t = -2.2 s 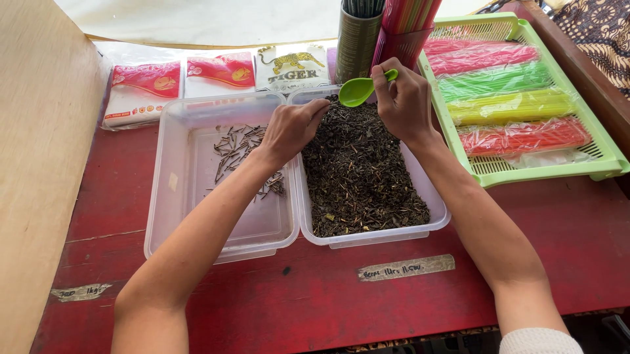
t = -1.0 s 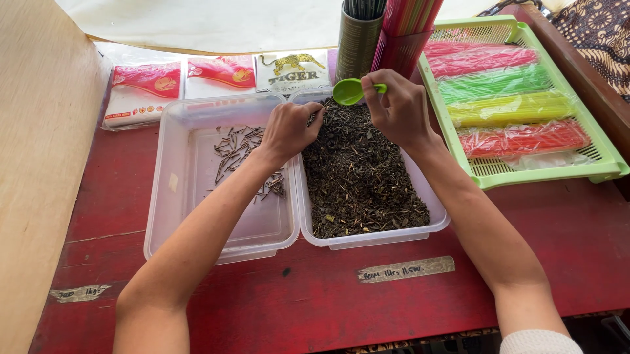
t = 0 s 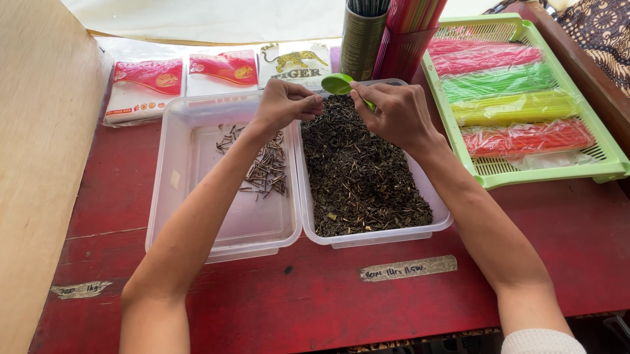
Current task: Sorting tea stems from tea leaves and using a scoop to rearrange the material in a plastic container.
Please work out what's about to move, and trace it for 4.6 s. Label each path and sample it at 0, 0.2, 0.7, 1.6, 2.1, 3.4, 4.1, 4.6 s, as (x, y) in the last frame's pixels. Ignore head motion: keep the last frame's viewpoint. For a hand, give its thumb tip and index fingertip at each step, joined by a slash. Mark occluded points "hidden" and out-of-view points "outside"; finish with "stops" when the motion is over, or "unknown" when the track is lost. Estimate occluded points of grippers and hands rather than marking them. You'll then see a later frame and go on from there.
green plastic scoop: (343, 87) (341, 88) (349, 90) (386, 124) (360, 122) (388, 89) (371, 145) (361, 91)
left hand: (323, 99)/(322, 98) (319, 102)/(318, 100) (264, 147)/(263, 149) (342, 131)/(351, 129) (335, 132)/(344, 129) (319, 113)/(322, 108) (325, 106)/(325, 105) (325, 106)/(324, 107)
right hand: (353, 92)/(351, 88) (354, 91)/(350, 89) (366, 81)/(363, 85) (369, 92)/(382, 106) (350, 90)/(357, 108) (384, 78)/(394, 75) (363, 114)/(367, 132) (367, 77)/(373, 84)

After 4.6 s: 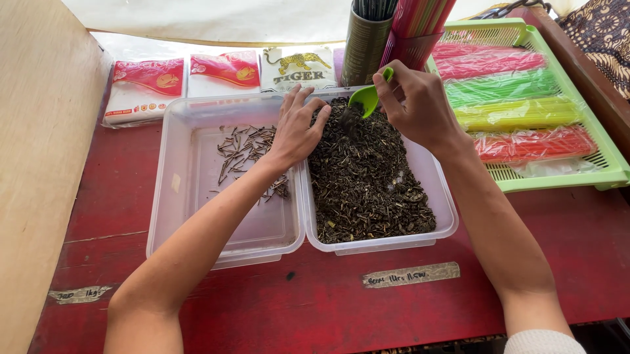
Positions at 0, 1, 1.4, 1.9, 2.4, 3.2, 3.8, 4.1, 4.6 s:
green plastic scoop: (368, 95) (385, 130) (369, 144) (367, 123) (374, 100) (373, 93) (360, 90) (357, 87) (368, 111)
left hand: (330, 109)/(329, 110) (334, 127)/(332, 114) (332, 111)/(331, 112) (314, 112)/(316, 87) (308, 112)/(316, 87) (301, 119)/(326, 98) (301, 116)/(325, 99) (306, 113)/(325, 99) (309, 112)/(327, 99)
right hand: (375, 81)/(380, 88) (375, 138)/(371, 144) (367, 138)/(364, 144) (382, 115)/(377, 124) (387, 101)/(377, 104) (388, 96)/(379, 89) (386, 91)/(379, 81) (385, 94)/(370, 75) (391, 112)/(376, 109)

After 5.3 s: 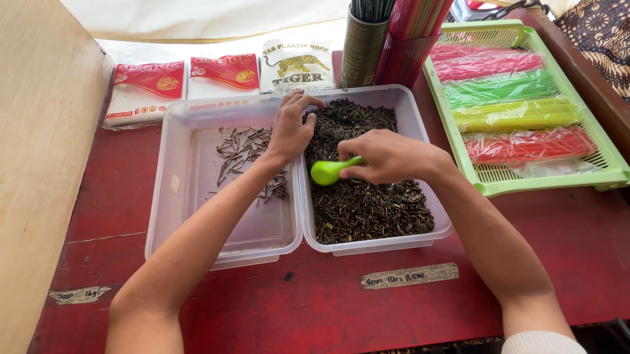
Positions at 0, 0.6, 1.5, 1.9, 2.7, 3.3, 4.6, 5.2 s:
green plastic scoop: (333, 170) (384, 126) (382, 161) (375, 139) (368, 129) (367, 128) (367, 124) (358, 109)
thin brown tea stem: hidden hidden hidden hidden hidden hidden (348, 118) (336, 114)
left hand: (313, 115)/(325, 105) (316, 116)/(326, 108) (317, 116)/(328, 109) (321, 116)/(331, 111) (341, 124)/(352, 113) (338, 125)/(344, 122) (342, 129)/(342, 127) (332, 113)/(332, 112)
right hand: (344, 174)/(344, 169) (392, 121)/(397, 132) (385, 150)/(385, 155) (382, 134)/(377, 131) (372, 127)/(370, 124) (372, 126)/(371, 122) (367, 125)/(369, 123) (363, 105)/(368, 98)

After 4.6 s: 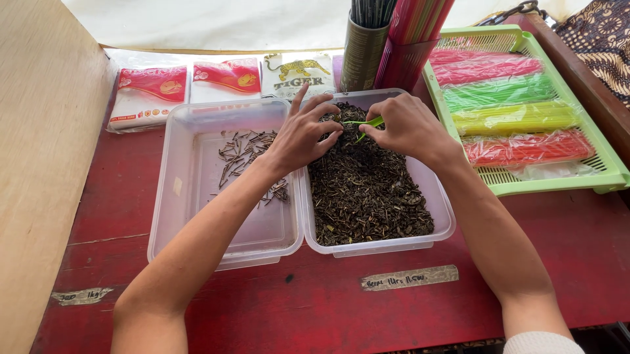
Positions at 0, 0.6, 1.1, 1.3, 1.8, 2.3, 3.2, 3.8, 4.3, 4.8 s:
green plastic scoop: (366, 128) (358, 113) (359, 114) (360, 115) (375, 103) (382, 97) (375, 98) (373, 111) (361, 101) (388, 96)
thin brown tea stem: (348, 122) (336, 118) (311, 105) (280, 119) hidden hidden hidden hidden hidden hidden
left hand: (342, 132)/(342, 131) (332, 117)/(332, 116) (311, 113)/(310, 110) (278, 125)/(274, 127) (279, 122)/(278, 122) (328, 144)/(322, 142) (305, 125)/(306, 119) (262, 138)/(256, 136) (329, 118)/(332, 116) (333, 120)/(337, 116)
right hand: (366, 129)/(368, 127) (363, 110)/(368, 103) (359, 99)/(358, 105) (357, 101)/(360, 109) (375, 80)/(381, 94) (381, 101)/(386, 103) (370, 93)/(378, 110) (367, 90)/(377, 108) (365, 89)/(365, 97) (386, 97)/(392, 104)

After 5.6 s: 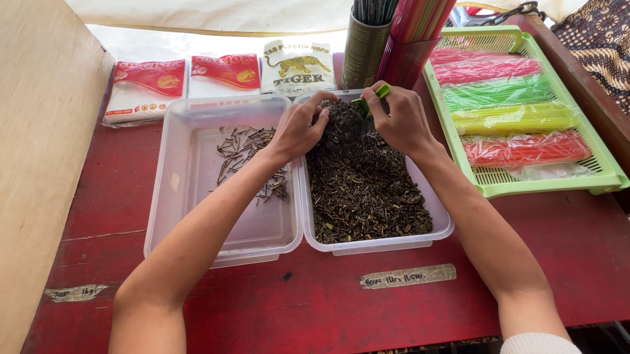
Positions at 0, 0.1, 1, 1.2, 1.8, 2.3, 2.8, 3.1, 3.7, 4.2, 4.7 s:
green plastic scoop: (365, 102) (365, 102) (389, 118) (398, 128) (367, 206) (342, 221) (339, 183) (357, 165) (366, 152) (351, 203) (343, 219)
left hand: (326, 113)/(338, 100) (324, 113)/(337, 101) (318, 108)/(332, 103) (319, 109)/(334, 106) (321, 111)/(333, 111) stops
right hand: (368, 86)/(367, 103) (366, 87)/(364, 102) (387, 90)/(397, 105) (387, 100)/(404, 112) (372, 216)/(376, 214) (356, 215)/(357, 221) (352, 178)/(360, 183) (370, 161)/(375, 167) (378, 144)/(378, 151) (362, 205)/(368, 199) (354, 220)/(355, 210)

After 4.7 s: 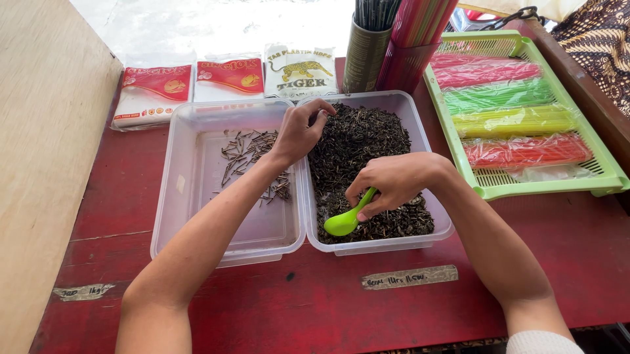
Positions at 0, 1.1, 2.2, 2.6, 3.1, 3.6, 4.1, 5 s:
green plastic scoop: (346, 219) (337, 208) (343, 175) (365, 155) (397, 120) (381, 102) (397, 107) (379, 107)
right hand: (357, 220)/(358, 211) (345, 211)/(349, 204) (353, 180)/(358, 178) (378, 161)/(384, 159) (409, 132)/(408, 122) (390, 107)/(388, 102) (410, 111)/(406, 108) (392, 102)/(397, 114)

